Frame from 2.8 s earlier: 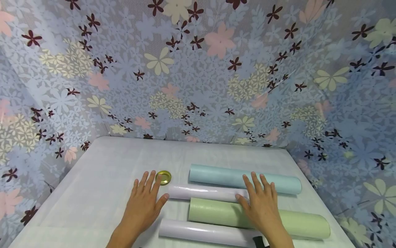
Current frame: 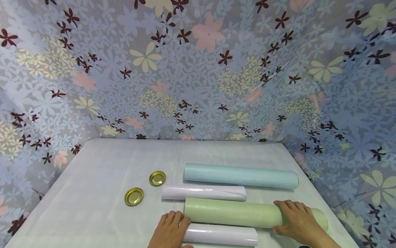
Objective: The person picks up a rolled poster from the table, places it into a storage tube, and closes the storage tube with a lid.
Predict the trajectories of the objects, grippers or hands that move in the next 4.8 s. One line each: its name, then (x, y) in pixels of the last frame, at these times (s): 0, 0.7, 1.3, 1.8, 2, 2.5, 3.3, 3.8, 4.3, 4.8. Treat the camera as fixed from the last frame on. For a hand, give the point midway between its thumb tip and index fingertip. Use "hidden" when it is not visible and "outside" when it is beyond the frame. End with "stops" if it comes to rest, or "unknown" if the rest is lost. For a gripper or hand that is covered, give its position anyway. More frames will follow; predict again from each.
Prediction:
white rolled poster: (207, 234) (207, 234) (209, 235) (208, 238) (208, 238) (205, 239) (201, 237) (191, 227) (180, 220) (165, 214)
light green storage tube: (255, 215) (255, 214) (255, 213) (255, 214) (254, 214) (254, 215) (255, 212) (258, 203) (261, 197) (263, 194)
left hand: (197, 232) (198, 235) (198, 235) (196, 236) (195, 235) (192, 238) (188, 235) (178, 226) (168, 218) (154, 214)
right hand: (277, 216) (276, 217) (275, 217) (274, 217) (275, 217) (274, 218) (275, 215) (279, 205) (282, 200) (283, 197)

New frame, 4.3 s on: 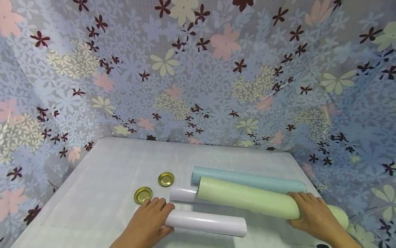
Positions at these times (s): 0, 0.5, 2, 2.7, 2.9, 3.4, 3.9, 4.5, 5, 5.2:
white rolled poster: (191, 220) (176, 213) (150, 198) (142, 191) (141, 189) (139, 186) (142, 185) (144, 184) stops
light green storage tube: (270, 203) (272, 200) (278, 191) (281, 193) (281, 193) stops
left hand: (178, 218) (165, 213) (141, 200) (132, 191) (132, 190) (131, 187) (138, 185) stops
right hand: (290, 208) (292, 205) (298, 197) (302, 199) (302, 199) (302, 199) (301, 198) stops

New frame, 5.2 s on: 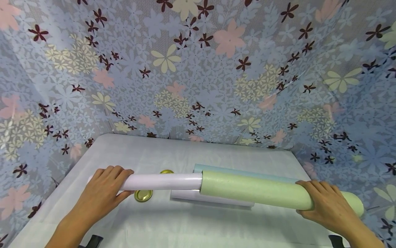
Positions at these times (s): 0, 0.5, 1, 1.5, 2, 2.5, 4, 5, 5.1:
white rolled poster: (147, 182) (152, 180) (164, 184) (171, 188) (175, 187) (178, 187) (175, 191) stops
light green storage tube: (280, 194) (275, 193) (271, 194) (267, 195) (262, 194) (260, 194) (256, 195) stops
left hand: (139, 182) (143, 181) (153, 185) (159, 187) (164, 187) (170, 187) (181, 192) stops
right hand: (301, 197) (296, 195) (292, 196) (288, 198) (284, 197) (283, 196) stops

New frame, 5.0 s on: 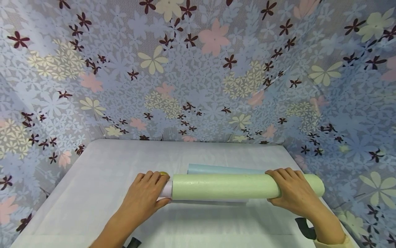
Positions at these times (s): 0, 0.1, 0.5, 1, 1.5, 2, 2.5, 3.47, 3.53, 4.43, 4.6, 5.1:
left hand: (175, 189) (174, 190) (161, 186) (146, 186) (144, 187) (143, 188) (143, 189) (152, 187) (153, 188) (171, 188) (173, 188) (177, 189)

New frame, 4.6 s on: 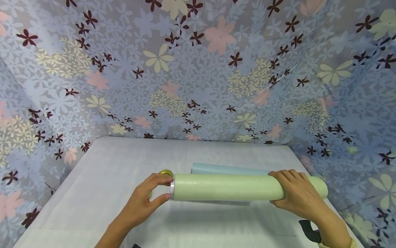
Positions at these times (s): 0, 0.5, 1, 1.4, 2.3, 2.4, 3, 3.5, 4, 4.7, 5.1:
gold metal lid: (149, 195) (149, 195) (149, 195) (149, 195) (149, 195) (149, 195) (143, 188) stops
left hand: (177, 187) (182, 188) (182, 188) (171, 183) (154, 186) (154, 189) stops

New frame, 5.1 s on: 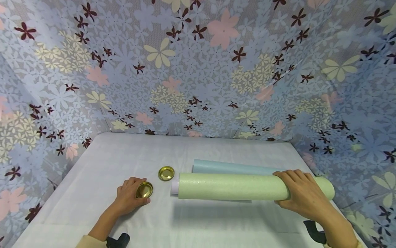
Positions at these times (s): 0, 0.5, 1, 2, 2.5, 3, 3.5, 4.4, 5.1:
gold metal lid: (144, 190) (144, 189) (142, 187) (142, 178) (148, 177) (157, 178) (165, 180) (177, 183) (178, 182)
left hand: (154, 187) (153, 187) (151, 185) (154, 176) (160, 175) (165, 176) (172, 179) (183, 181) (185, 180)

